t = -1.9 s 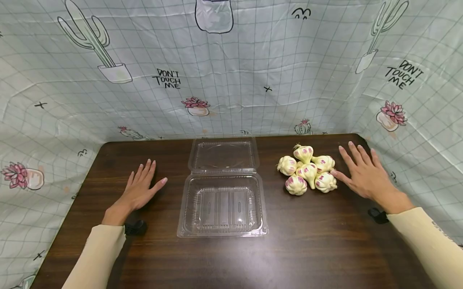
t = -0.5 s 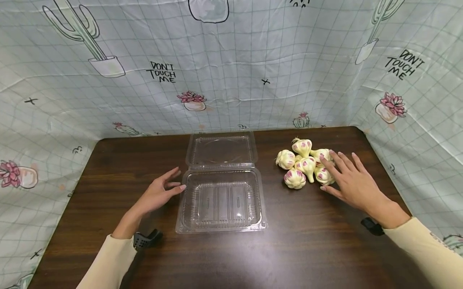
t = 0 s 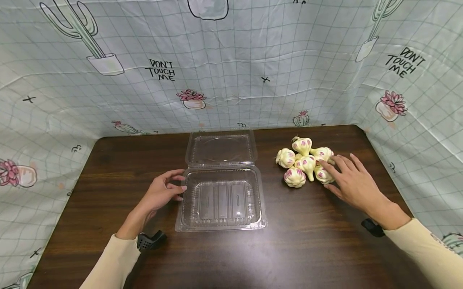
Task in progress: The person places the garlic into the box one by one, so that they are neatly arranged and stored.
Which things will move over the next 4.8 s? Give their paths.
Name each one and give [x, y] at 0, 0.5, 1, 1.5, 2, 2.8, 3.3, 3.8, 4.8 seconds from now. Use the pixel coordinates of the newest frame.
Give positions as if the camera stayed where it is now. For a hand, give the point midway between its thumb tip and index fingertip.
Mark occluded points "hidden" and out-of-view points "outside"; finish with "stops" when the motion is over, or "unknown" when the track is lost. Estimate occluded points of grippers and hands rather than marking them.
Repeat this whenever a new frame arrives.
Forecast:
white garlic bulb with purple streaks: [323, 174] [324, 176] [326, 177] [329, 174] [311, 169] [256, 176] [231, 184] [219, 189] [210, 192]
right hand: [320, 173] [323, 175] [326, 177] [330, 172] [311, 169] [261, 174] [235, 182] [223, 185] [212, 188]

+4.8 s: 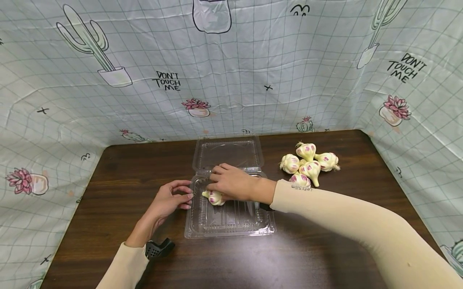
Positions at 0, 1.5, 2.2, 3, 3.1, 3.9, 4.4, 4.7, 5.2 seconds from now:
white garlic bulb with purple streaks: [300, 181] [300, 181] [300, 181] [299, 189] [299, 189] [290, 181] [269, 181] [255, 185] [242, 189]
right hand: [217, 194] [293, 182] [299, 188] [297, 188] [297, 189] [285, 179] [268, 181] [255, 186] [242, 188]

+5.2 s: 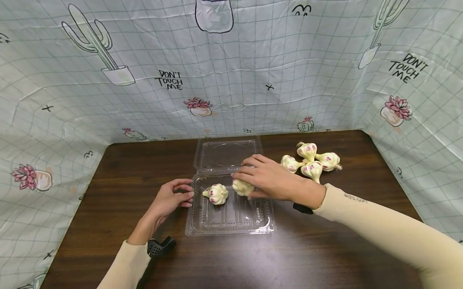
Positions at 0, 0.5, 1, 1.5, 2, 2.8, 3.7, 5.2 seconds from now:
white garlic bulb with purple streaks: [289, 163] [289, 163] [289, 163] [289, 163] [289, 163] [289, 163] [289, 163] [278, 165]
right hand: [243, 187] [241, 190] [240, 191] [240, 193] [249, 185] [295, 167] [289, 166] [278, 166]

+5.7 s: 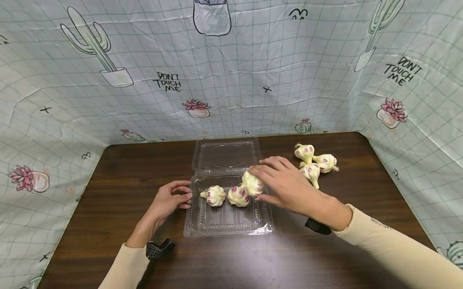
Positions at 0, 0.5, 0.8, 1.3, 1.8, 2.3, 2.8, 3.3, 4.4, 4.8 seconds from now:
white garlic bulb with purple streaks: [252, 183] [235, 199] [225, 207] [215, 215] [212, 216] [210, 218] [221, 218] stops
right hand: [254, 184] [236, 199] [226, 205] [215, 214] [211, 214] [210, 216] [222, 209] [263, 185] [304, 175] [307, 174]

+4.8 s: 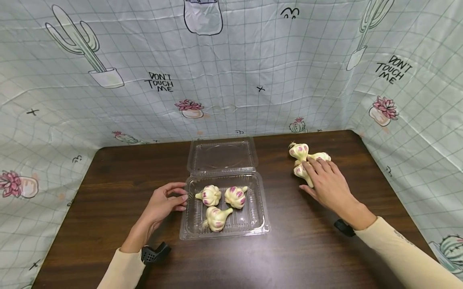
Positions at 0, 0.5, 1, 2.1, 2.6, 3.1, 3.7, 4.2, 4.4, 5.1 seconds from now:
white garlic bulb with purple streaks: [302, 171] [300, 174] [299, 175] [257, 191] [241, 212] [239, 221] stops
right hand: [302, 173] [302, 172] [301, 172] [260, 190] [243, 209] [240, 217] [244, 215] [265, 186] [279, 175] [310, 163]

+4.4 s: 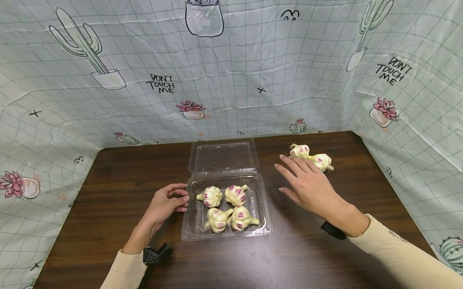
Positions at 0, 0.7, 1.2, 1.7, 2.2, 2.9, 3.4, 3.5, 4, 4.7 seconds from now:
white garlic bulb with purple streaks: [321, 162] [321, 162] [321, 162] [318, 164] [320, 164] [299, 170] [262, 192] [256, 195] [234, 207] [226, 210]
right hand: [280, 176] [311, 164] [316, 162] [316, 161] [320, 161] [298, 168] [263, 188] [257, 192] [236, 204] [227, 204]

